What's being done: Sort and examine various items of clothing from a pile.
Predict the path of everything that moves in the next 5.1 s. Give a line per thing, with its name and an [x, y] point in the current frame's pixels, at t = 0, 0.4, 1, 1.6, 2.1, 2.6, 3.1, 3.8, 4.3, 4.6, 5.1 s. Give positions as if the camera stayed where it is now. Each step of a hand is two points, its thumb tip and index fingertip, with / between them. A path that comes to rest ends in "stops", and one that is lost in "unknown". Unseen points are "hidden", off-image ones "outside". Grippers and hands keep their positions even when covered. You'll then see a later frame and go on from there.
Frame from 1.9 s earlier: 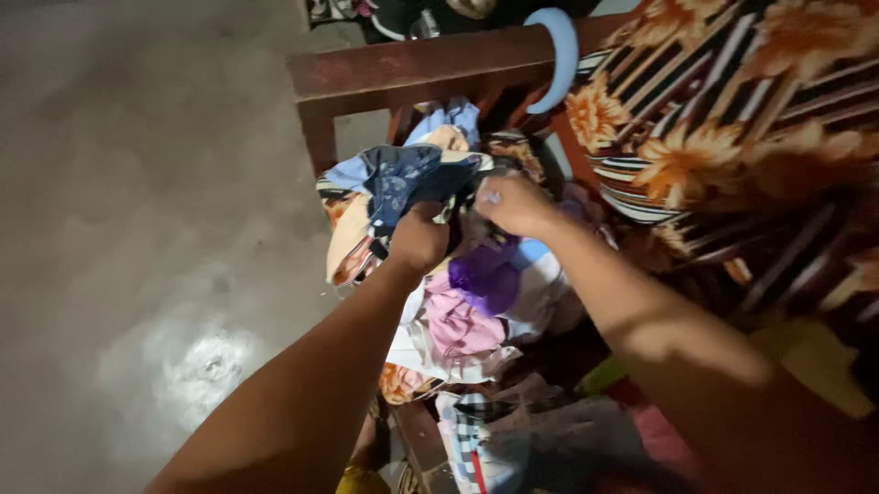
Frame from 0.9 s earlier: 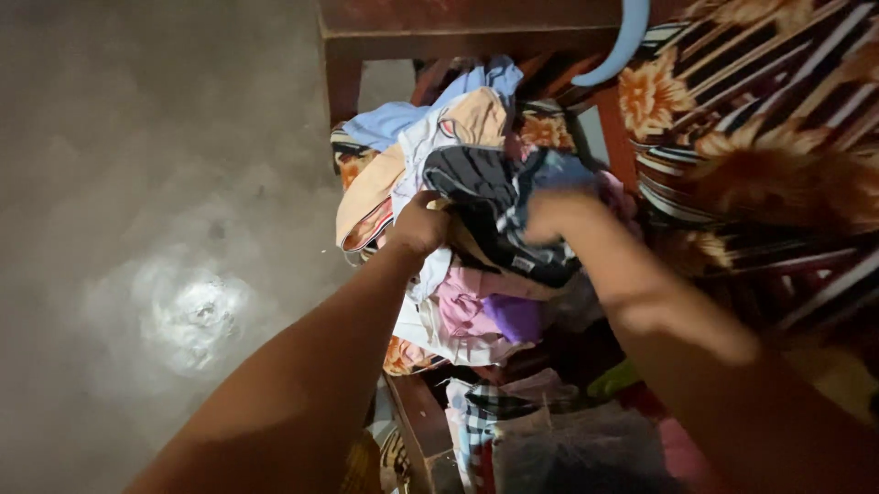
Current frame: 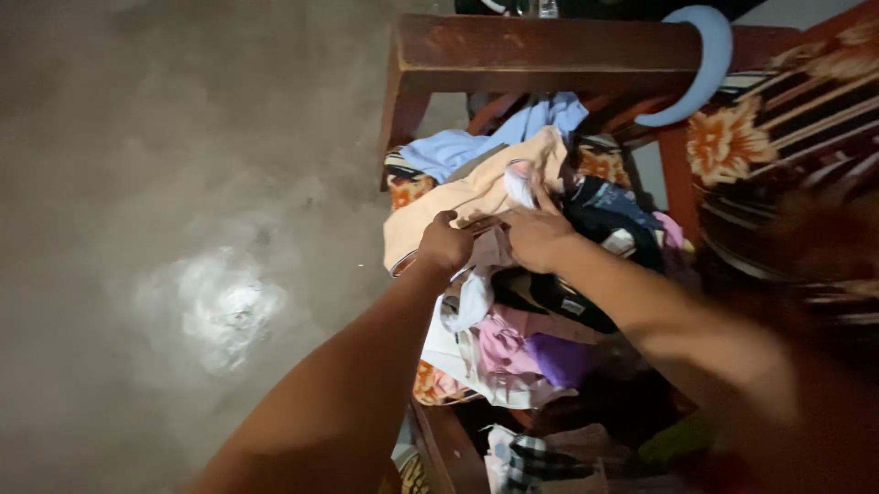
light blue shirt: [494, 137] [494, 137] [494, 137] [494, 137] [494, 137] [458, 79] hidden hidden hidden hidden hidden
peach garment: [467, 192] [443, 208] [504, 240] [522, 261] [498, 250] hidden hidden hidden hidden hidden hidden
white garment: [470, 291] [477, 286] [377, 307] hidden hidden hidden hidden hidden hidden hidden hidden
brown garment: [492, 244] [532, 181] [527, 207] [554, 201] stops
left hand: [464, 234]/[452, 215] [462, 244]/[453, 221] [482, 256]/[481, 225] [492, 287]/[498, 257] [488, 277]/[501, 281] [454, 168]/[378, 64] unknown
right hand: [518, 250]/[518, 243] [483, 206]/[469, 151] [556, 253]/[533, 234] [499, 203]/[504, 161] [490, 212]/[495, 186] [477, 109]/[476, 89] outside unknown

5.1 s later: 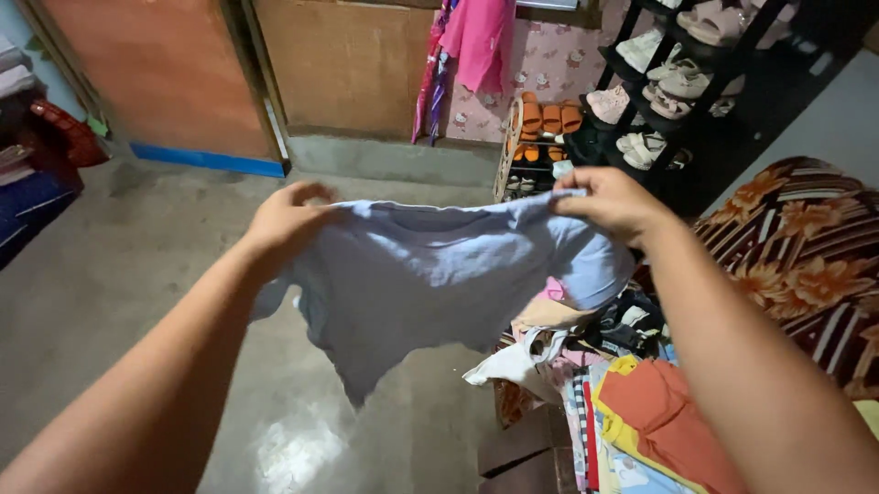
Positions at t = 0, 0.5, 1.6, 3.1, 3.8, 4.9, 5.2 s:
light blue shirt: [433, 277] [493, 277] [420, 279] [422, 268] [442, 235] [404, 235] [407, 211]
left hand: [346, 211]/[339, 205] [481, 200]/[468, 194] [417, 221]/[425, 224] [424, 233]/[413, 214] [369, 227]/[366, 226] [325, 199]/[317, 174] [257, 178]/[353, 206]
right hand: [555, 206]/[552, 198] [503, 209]/[508, 211] [567, 158]/[550, 156] [469, 169]/[455, 165] [501, 172]/[477, 161] [485, 177]/[476, 168] [492, 135]/[486, 125]

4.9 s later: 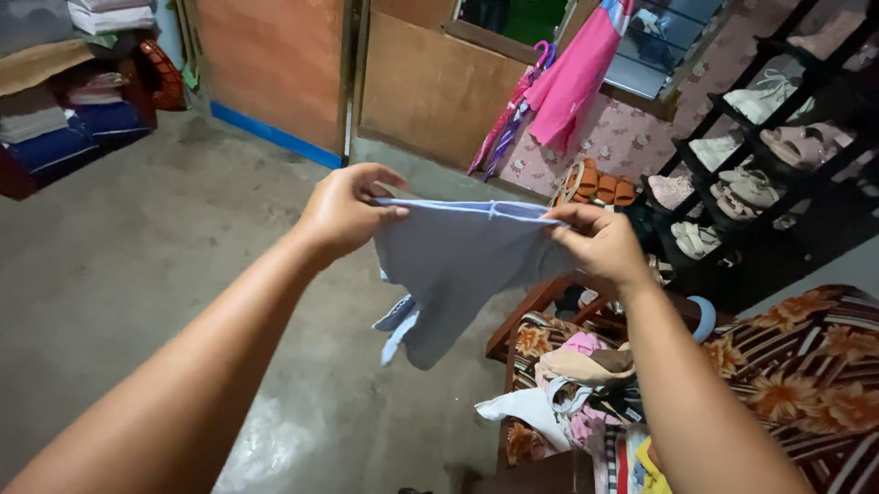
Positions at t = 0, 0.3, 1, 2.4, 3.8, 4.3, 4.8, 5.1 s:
light blue shirt: [460, 263] [465, 240] [516, 242] [501, 265] [494, 322] [494, 293] [534, 289] [525, 285]
left hand: [404, 212]/[402, 186] [354, 178]/[428, 226] [454, 278]/[467, 235] [458, 210]/[474, 219] [497, 262]/[535, 233] [492, 216]/[510, 229] [511, 218]/[508, 191] [525, 209]/[543, 171]
right hand: [553, 230]/[546, 219] [572, 194]/[568, 183] [603, 167]/[597, 156] [623, 161]/[615, 154] [611, 167]/[566, 191] [584, 230]/[551, 232] [624, 239]/[642, 191] [635, 259]/[635, 226]

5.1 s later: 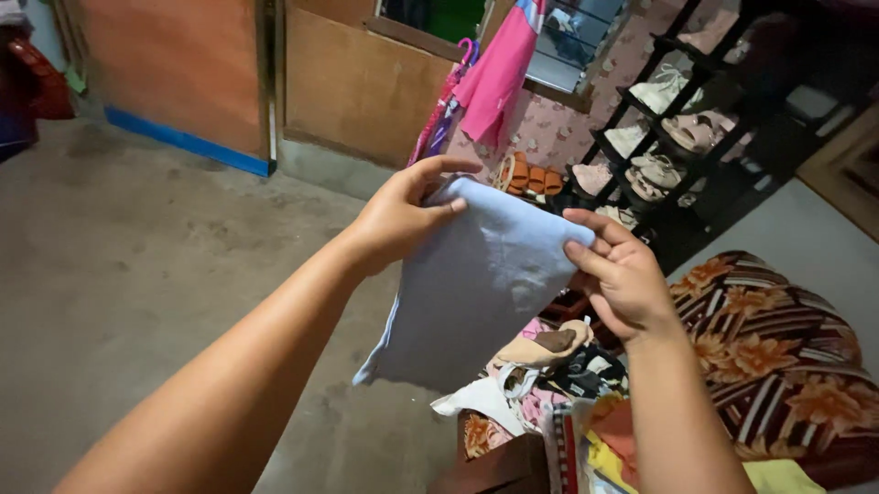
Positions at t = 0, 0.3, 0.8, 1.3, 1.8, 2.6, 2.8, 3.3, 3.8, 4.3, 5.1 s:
light blue shirt: [474, 281] [495, 256] [474, 265] [453, 295] [478, 284] [403, 139] [415, 158] [467, 201] [522, 211] [405, 236] [412, 237]
left hand: [467, 207]/[480, 169] [475, 214]/[484, 141] [481, 195]/[478, 169] [505, 207]/[511, 181] [452, 130]/[435, 115] [408, 194]/[433, 192] [451, 203]/[448, 173] [490, 213]/[475, 178] [441, 236]/[462, 248] [416, 192]/[450, 194] [377, 201]/[419, 190]
right hand: [573, 246]/[570, 215] [592, 238]/[587, 197] [572, 243]/[572, 208] [516, 268]/[515, 237] [508, 214]/[493, 220] [426, 63]/[389, 82] [475, 110]/[440, 114] [518, 214]/[507, 204] [562, 177]/[554, 181] [451, 173]/[452, 191] [413, 131]/[405, 150]

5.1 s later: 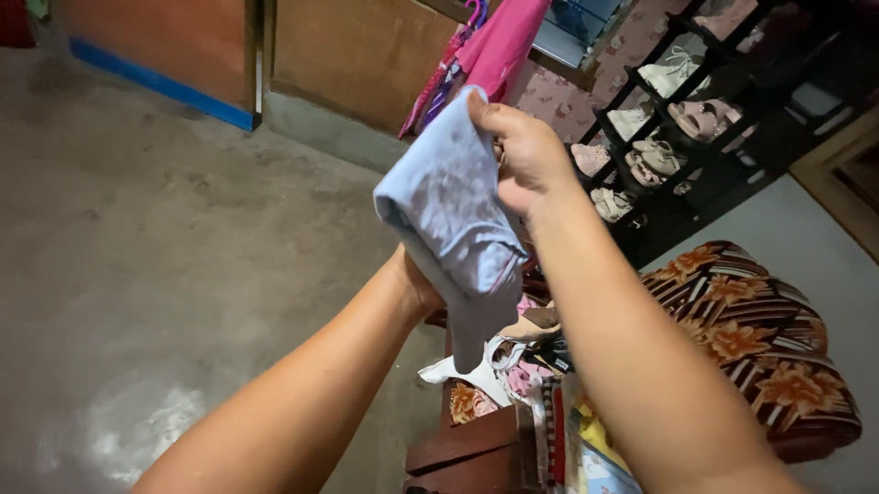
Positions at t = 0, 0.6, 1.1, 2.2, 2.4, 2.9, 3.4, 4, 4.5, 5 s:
light blue shirt: [450, 213] [416, 188] [415, 191] [411, 169] [400, 150] [432, 181] [415, 200] [477, 170] [476, 178] [474, 181]
left hand: [417, 169]/[465, 164] [422, 164]/[471, 163] [428, 183]/[463, 183] [406, 126]/[462, 103] [398, 138]/[427, 106] [411, 121]/[447, 109] [496, 155]/[474, 126] [388, 167]/[450, 156] [416, 156]/[458, 131] [427, 163]/[472, 133]
right hand: [474, 98]/[457, 118] [372, 166]/[425, 170] [412, 176]/[441, 173] [416, 159]/[440, 88] [380, 171]/[398, 111] [450, 154]/[442, 121] [528, 180]/[479, 143] [532, 178]/[493, 138] [564, 143]/[501, 132] [548, 196]/[526, 196]

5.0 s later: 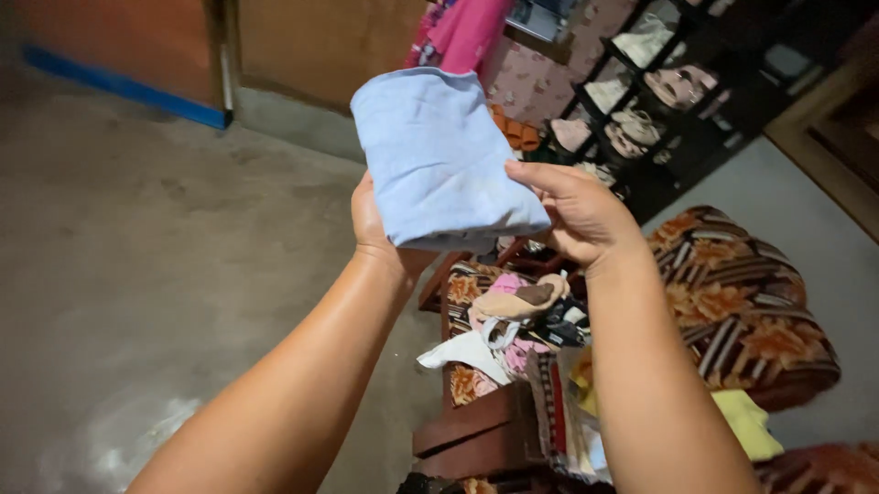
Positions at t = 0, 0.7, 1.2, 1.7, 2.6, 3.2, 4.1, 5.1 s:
light blue shirt: [439, 162] [693, 299] [828, 476] outside [713, 442] [705, 450] [724, 440] [724, 440]
peach garment: [511, 302] [511, 302] [511, 302] [511, 302] [511, 302] [511, 302] [580, 326] [521, 347]
white garment: [467, 353] [467, 353] [467, 353] [467, 353] [467, 353] [467, 353] [467, 353] [501, 383]
brown garment: [534, 294] [534, 294] [534, 294] [534, 294] [534, 294] [534, 294] [569, 328] [536, 333]
black and tan garment with label: [560, 329] [560, 329] [560, 329] [560, 329] [560, 329] [560, 329] [560, 329] [560, 375]
left hand: [389, 148]/[432, 113] [527, 173]/[614, 199] [702, 386]/[705, 358] [713, 416]/[729, 402] [676, 463]/[688, 442] [653, 442]/[664, 422] [562, 344]/[565, 330] [527, 392]/[530, 380]
right hand: [515, 171]/[495, 173] [722, 315]/[686, 282] [812, 487]/[780, 454] outside [681, 472]/[711, 488] [674, 462]/[675, 436] [596, 372]/[585, 366] [565, 416]/[571, 408]

